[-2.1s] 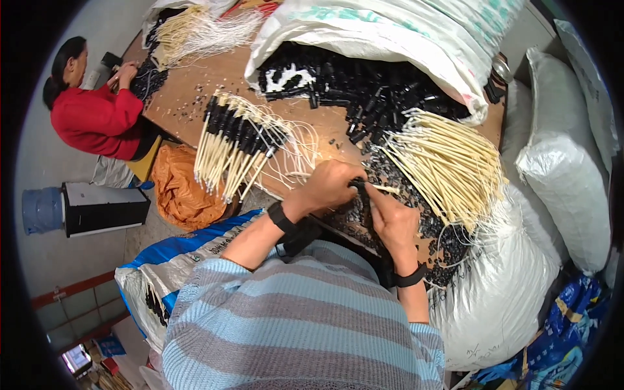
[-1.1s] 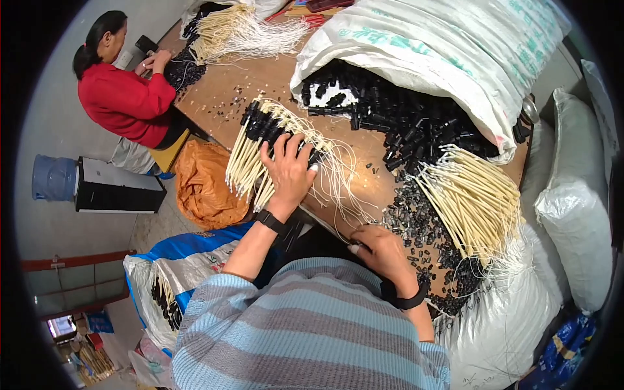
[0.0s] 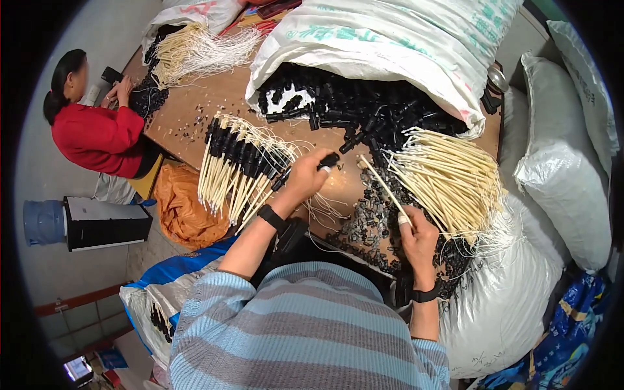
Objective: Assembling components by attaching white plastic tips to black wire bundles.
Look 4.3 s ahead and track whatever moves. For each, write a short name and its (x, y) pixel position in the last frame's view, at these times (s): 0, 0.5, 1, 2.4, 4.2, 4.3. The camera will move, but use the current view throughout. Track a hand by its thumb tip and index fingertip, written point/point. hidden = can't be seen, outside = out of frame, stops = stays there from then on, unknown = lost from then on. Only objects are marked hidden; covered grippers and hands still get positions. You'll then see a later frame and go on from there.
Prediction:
cream plastic stick with string: (384, 187) (377, 200) (376, 233) (314, 204) (326, 201) (326, 201)
black plastic sleeve: (329, 161) (338, 173) (374, 227) (356, 211) (364, 208) (364, 208)
left hand: (324, 168)/(329, 153) (336, 178)/(350, 167) (368, 224)/(378, 221) (347, 216)/(368, 206) (371, 204)/(377, 193) (372, 203)/(378, 191)
right hand: (405, 218)/(407, 208) (400, 227)/(401, 218) (383, 227)/(386, 224) (369, 221)/(368, 211) (374, 211)/(371, 208) (375, 211)/(372, 208)

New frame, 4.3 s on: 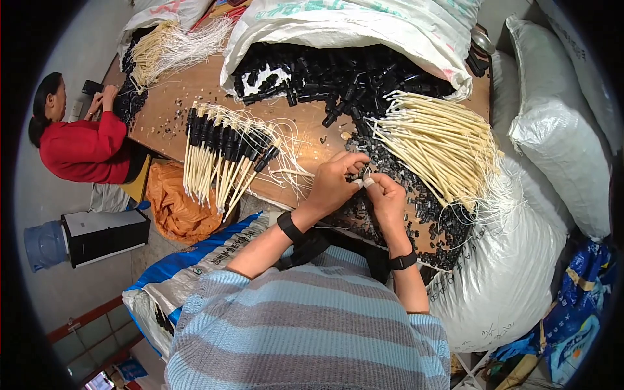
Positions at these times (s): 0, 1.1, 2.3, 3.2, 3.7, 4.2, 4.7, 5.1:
cream plastic stick with string: (310, 175) (290, 177) (241, 188) stops
black plastic sleeve: (353, 179) (340, 185) (267, 161) stops
cream plastic stick with string: hidden hidden (400, 154) (370, 165) (378, 201) (332, 174) (323, 179) (329, 191)
black plastic sleeve: hidden hidden (333, 128) (331, 144) (374, 200) (345, 169) (348, 180) (353, 191)
left hand: (361, 174)/(366, 161) (342, 189)/(348, 180) (327, 136)/(330, 122) (324, 152)/(341, 136) (363, 210)/(376, 200) (350, 180)/(356, 169) (335, 183)/(355, 170) (340, 198)/(363, 178)
right hand: (365, 182)/(362, 179) (359, 186)/(362, 180) (428, 177)/(431, 172) (392, 197)/(395, 188) (380, 197)/(382, 189) (355, 201)/(360, 191) (372, 193)/(372, 185) (361, 198)/(361, 188)

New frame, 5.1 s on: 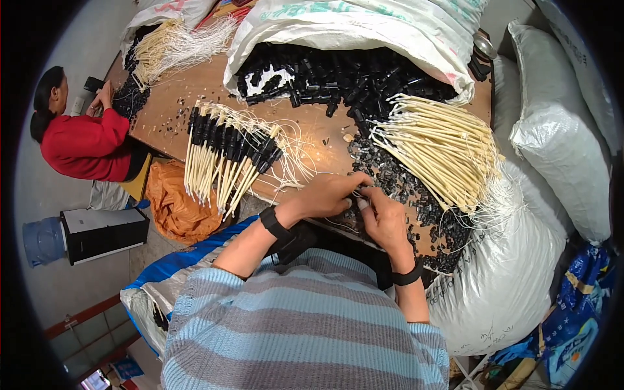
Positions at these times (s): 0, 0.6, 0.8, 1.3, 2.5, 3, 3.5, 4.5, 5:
cream plastic stick with string: (331, 193) (343, 196) (350, 197) (350, 186) (348, 173) (340, 177) (321, 172) hidden hidden
black plastic sleeve: (355, 194) (362, 196) (370, 199) (370, 191) (360, 177) (353, 180) (336, 171) hidden hidden
cream plastic stick with string: hidden hidden hidden hidden hidden hidden hidden (394, 156) (369, 183)
black plastic sleeve: hidden hidden hidden hidden hidden hidden hidden (354, 136) (349, 171)
left hand: (342, 201)/(366, 181) (348, 163)/(358, 155) (326, 157)/(338, 149) (340, 148)/(348, 144) (352, 174)/(355, 168) (345, 183)/(360, 171) (330, 178)/(336, 172) (345, 139)/(355, 129) (336, 165)/(359, 161)
right hand: (363, 201)/(363, 191) (371, 195)/(371, 190) (380, 197)/(380, 194) (379, 188)/(374, 189) (367, 187)/(371, 183) (374, 198)/(370, 182) (355, 187)/(359, 180) (419, 184)/(422, 181) (389, 199)/(383, 182)

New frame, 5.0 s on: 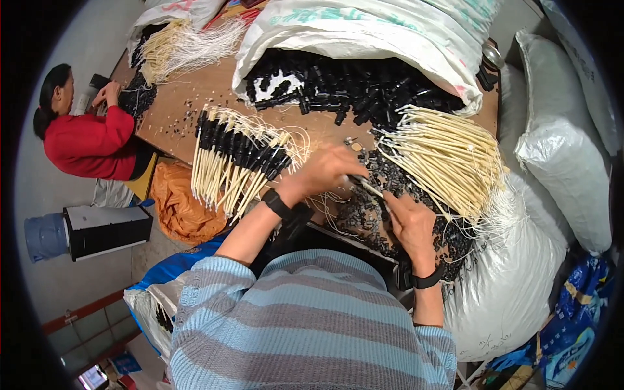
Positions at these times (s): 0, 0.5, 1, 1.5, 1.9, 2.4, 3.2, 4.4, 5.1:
cream plastic stick with string: (376, 192) (308, 164) (330, 182) (318, 194) (332, 203) (345, 212) (356, 186) (261, 183) hidden
black plastic sleeve: (357, 179) (322, 158) (347, 178) (354, 199) (356, 203) (367, 211) (367, 195) (282, 165) (281, 168)
left hand: (344, 172)/(367, 170) (320, 168)/(321, 159) (335, 183)/(351, 172) (344, 199)/(363, 190) (344, 203)/(355, 196) (346, 174)/(357, 165) (354, 187)/(361, 178) (267, 152)/(258, 132) (343, 157)/(347, 144)
right hand: (395, 208)/(390, 191) (437, 208)/(433, 211) (373, 197)/(371, 192) (368, 203)/(368, 194) (363, 205)/(362, 198) (376, 203)/(377, 201) (372, 201)/(376, 198) (357, 207)/(363, 196) (412, 195)/(411, 186)

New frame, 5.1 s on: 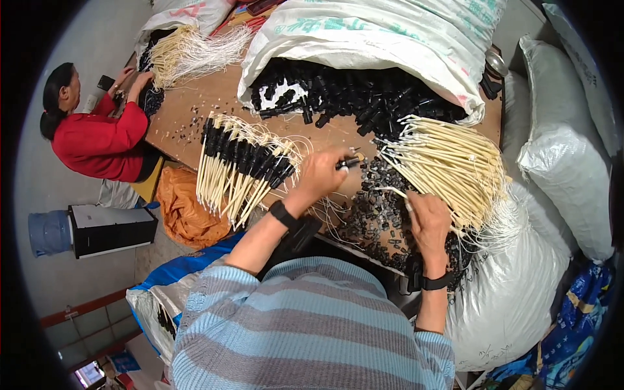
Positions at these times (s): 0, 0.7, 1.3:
cream plastic stick with string: (396, 191) (390, 214) (322, 180)
black plastic sleeve: (347, 162) (377, 210) (337, 172)
left hand: (344, 167)/(348, 154) (368, 209)/(380, 199) (345, 185)/(346, 180)
right hand: (412, 204)/(411, 196) (404, 208)/(404, 193) (425, 207)/(426, 209)

